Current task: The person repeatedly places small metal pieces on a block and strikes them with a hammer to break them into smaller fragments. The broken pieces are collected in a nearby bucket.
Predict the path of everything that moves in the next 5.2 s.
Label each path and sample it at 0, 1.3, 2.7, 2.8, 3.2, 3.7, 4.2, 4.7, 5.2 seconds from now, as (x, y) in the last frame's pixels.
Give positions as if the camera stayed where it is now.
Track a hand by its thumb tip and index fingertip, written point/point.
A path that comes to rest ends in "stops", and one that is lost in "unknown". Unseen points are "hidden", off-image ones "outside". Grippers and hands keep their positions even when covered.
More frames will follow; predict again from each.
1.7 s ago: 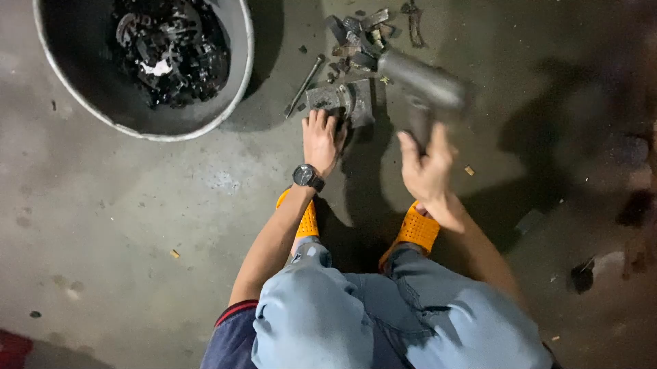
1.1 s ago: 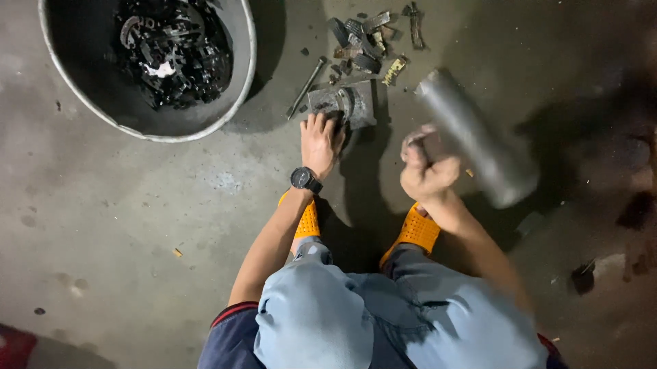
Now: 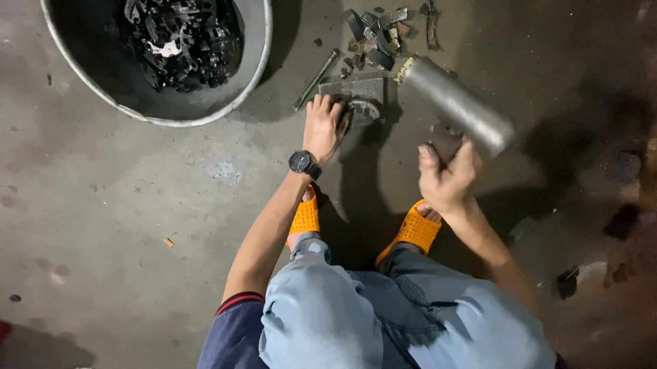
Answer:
steel hammer with dark handle: (448, 128) (480, 178) (505, 166) (509, 166) (489, 130) (435, 84) (423, 81) (420, 76) (403, 26)
thin steel chisel: (316, 80) (316, 80) (292, 78) (301, 71) (342, 76) (341, 74) (345, 79) (350, 83) (351, 77)
left hand: (350, 117)/(339, 113) (345, 118)/(337, 94) (303, 98)/(301, 91) (314, 85)/(311, 87) (352, 89)/(346, 87) (351, 79)/(344, 88) (350, 85)/(346, 92) (351, 92)/(351, 90) (353, 83)/(349, 89)
right hand: (424, 144)/(440, 140) (474, 197)/(476, 203) (489, 174)/(499, 187) (498, 173)/(510, 181) (476, 136)/(491, 125) (430, 91)/(435, 92) (418, 89)/(421, 89) (418, 81)/(419, 76) (404, 44)/(398, 23)

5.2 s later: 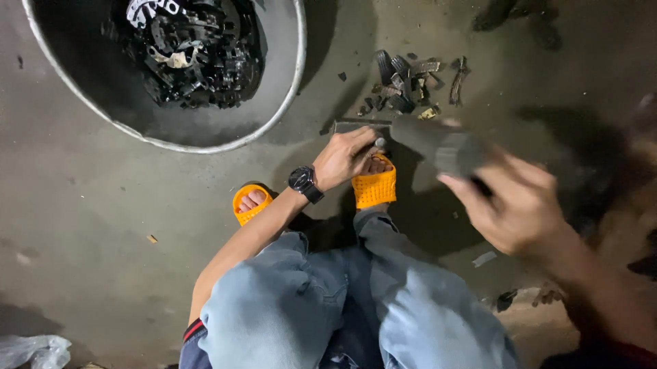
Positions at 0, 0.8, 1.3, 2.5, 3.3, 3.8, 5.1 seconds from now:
steel hammer with dark handle: (450, 159) (449, 138) (472, 125) (413, 163) (476, 158) (482, 161) (465, 111)
thin steel chisel: (377, 146) (366, 132) (380, 125) hidden (384, 142) (389, 148) (408, 123)
left hand: (375, 145)/(370, 150) (376, 135)/(369, 140) (381, 129)/(378, 134) (378, 156)/(377, 161) (387, 145)/(379, 150) (376, 151)/(393, 146) (407, 130)/(404, 130)
right hand: (447, 175)/(446, 155) (446, 150)/(443, 133) (461, 144)/(472, 120) (413, 179)/(422, 171) (470, 175)/(469, 165) (476, 183)/(491, 153) (466, 129)/(462, 107)

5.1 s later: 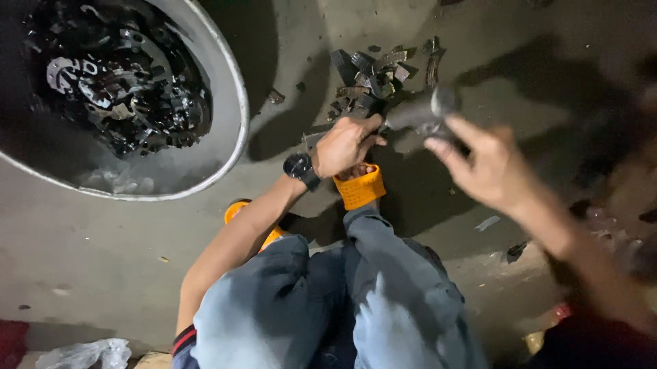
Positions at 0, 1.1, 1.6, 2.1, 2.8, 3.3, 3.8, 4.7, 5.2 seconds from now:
steel hammer with dark handle: (431, 123) (423, 172) (430, 216) (398, 203) (392, 190) (379, 193) (399, 210) (407, 207) (367, 207)
thin steel chisel: (378, 129) (320, 163) (341, 172) (326, 171) (305, 170) (312, 172) (341, 182) (313, 168) (309, 165)
left hand: (379, 135)/(375, 137) (329, 163)/(324, 167) (331, 172)/(336, 171) (334, 175)/(350, 171) (318, 169)/(318, 170) (317, 172)/(322, 172) (325, 178)/(339, 177) (320, 169)/(323, 166) (325, 177)/(333, 174)
right hand: (433, 146)/(429, 117) (423, 187)/(418, 176) (442, 204)/(420, 188) (403, 214)/(396, 215) (388, 207)/(393, 194) (376, 215)/(380, 191) (401, 225)/(398, 212) (401, 219)/(412, 217) (395, 226)/(383, 198)

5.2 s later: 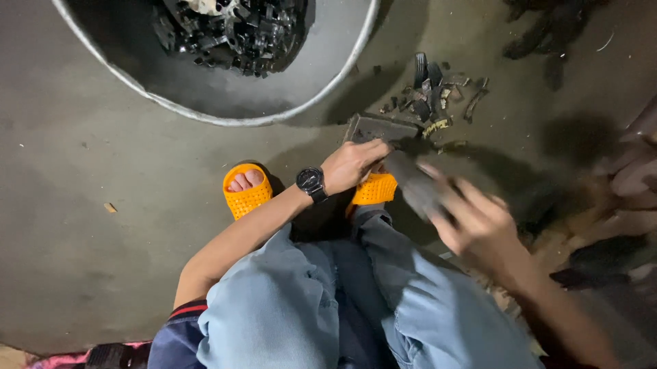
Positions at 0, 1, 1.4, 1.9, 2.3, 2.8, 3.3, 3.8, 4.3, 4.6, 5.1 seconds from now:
steel hammer with dark handle: (423, 193) (406, 105) (407, 115) (453, 119) (438, 127) (434, 223) (405, 258) (414, 237) (426, 237) stops
thin steel chisel: (378, 139) (370, 133) (370, 139) (369, 145) (347, 132) (319, 116) stops
curved dark brake shoe: (394, 147) (394, 147) (394, 147) (394, 147) (394, 147) (390, 154) (396, 139) (156, 74) hidden hidden hidden
curved gray brake shoe: hidden hidden hidden hidden hidden hidden hidden hidden hidden outside (476, 102)
left hand: (373, 160)/(388, 157) (380, 139)/(382, 134) (382, 141)/(380, 142) (375, 150)/(374, 147) (317, 134)/(314, 125) (364, 160)/(377, 148) (385, 155)/(388, 147) (204, 65)/(166, 22) (487, 36)/(490, 13) outside (465, 114)/(478, 98)
right hand: (445, 216)/(447, 186) (414, 136)/(408, 109) (419, 135)/(424, 126) (444, 145)/(445, 137) (433, 144)/(428, 140) (429, 223)/(433, 232) (394, 258)/(394, 264) (403, 238)/(412, 235) (417, 242)/(416, 239) (414, 241)/(416, 237) (416, 244)/(412, 243)

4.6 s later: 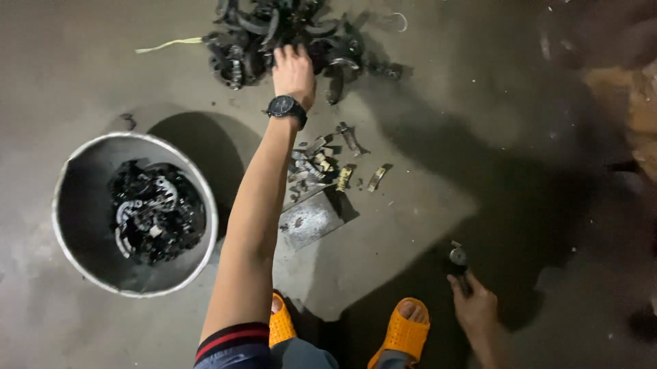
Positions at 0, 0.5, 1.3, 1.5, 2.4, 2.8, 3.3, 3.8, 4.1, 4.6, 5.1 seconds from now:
steel hammer with dark handle: (459, 266) (463, 268) (450, 260) (450, 262) (450, 264) (446, 269) (442, 273) (442, 271) (447, 272) (442, 275) (398, 272)
curved gray brake shoe: (292, 43) (288, 156) (94, 219) hidden hidden hidden hidden hidden hidden hidden hidden
curved silver brake shoe: hidden hidden hidden hidden (265, 109) (241, 188) hidden hidden hidden hidden hidden
brake shoe with black lining: hidden hidden hidden hidden hidden hidden hidden (301, 55) (300, 74) (296, 196) (319, 215)
left hand: (297, 71)/(300, 50) (281, 170)/(293, 151) (108, 219)/(93, 203) (132, 193)/(135, 161) (257, 129)/(262, 125) (233, 209)/(237, 201) (112, 272)/(103, 250) (305, 84)/(307, 68) (311, 85)/(304, 73) (292, 202)/(295, 194) (318, 222)/(312, 222)
right hand: (451, 280)/(458, 273) (454, 282)/(456, 283) (445, 277)/(455, 258) (445, 279)/(456, 257) (448, 279)/(459, 260) (445, 284)/(452, 257) (442, 291)/(451, 263) (442, 285)/(451, 258) (447, 285)/(455, 259) (436, 287)/(442, 277) (384, 287)/(388, 274)

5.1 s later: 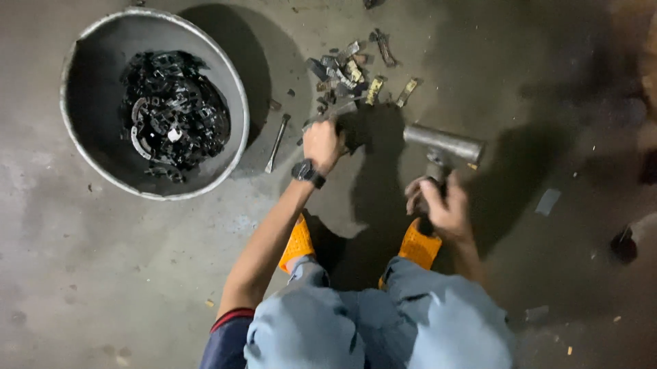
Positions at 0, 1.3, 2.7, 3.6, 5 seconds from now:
steel hammer with dark handle: (437, 166) (374, 128) (383, 124) (379, 134) (437, 181)
brake shoe with black lining: (347, 127) (330, 127) (331, 131) (329, 125) (338, 139)
left hand: (346, 134)/(339, 134) (343, 143)/(330, 145) (342, 149)/(329, 148) (338, 144)/(327, 145) (324, 142)/(322, 150)
right hand: (423, 180)/(426, 169) (369, 150)/(384, 143) (378, 146)/(388, 151) (375, 156)/(391, 151) (432, 194)/(438, 204)

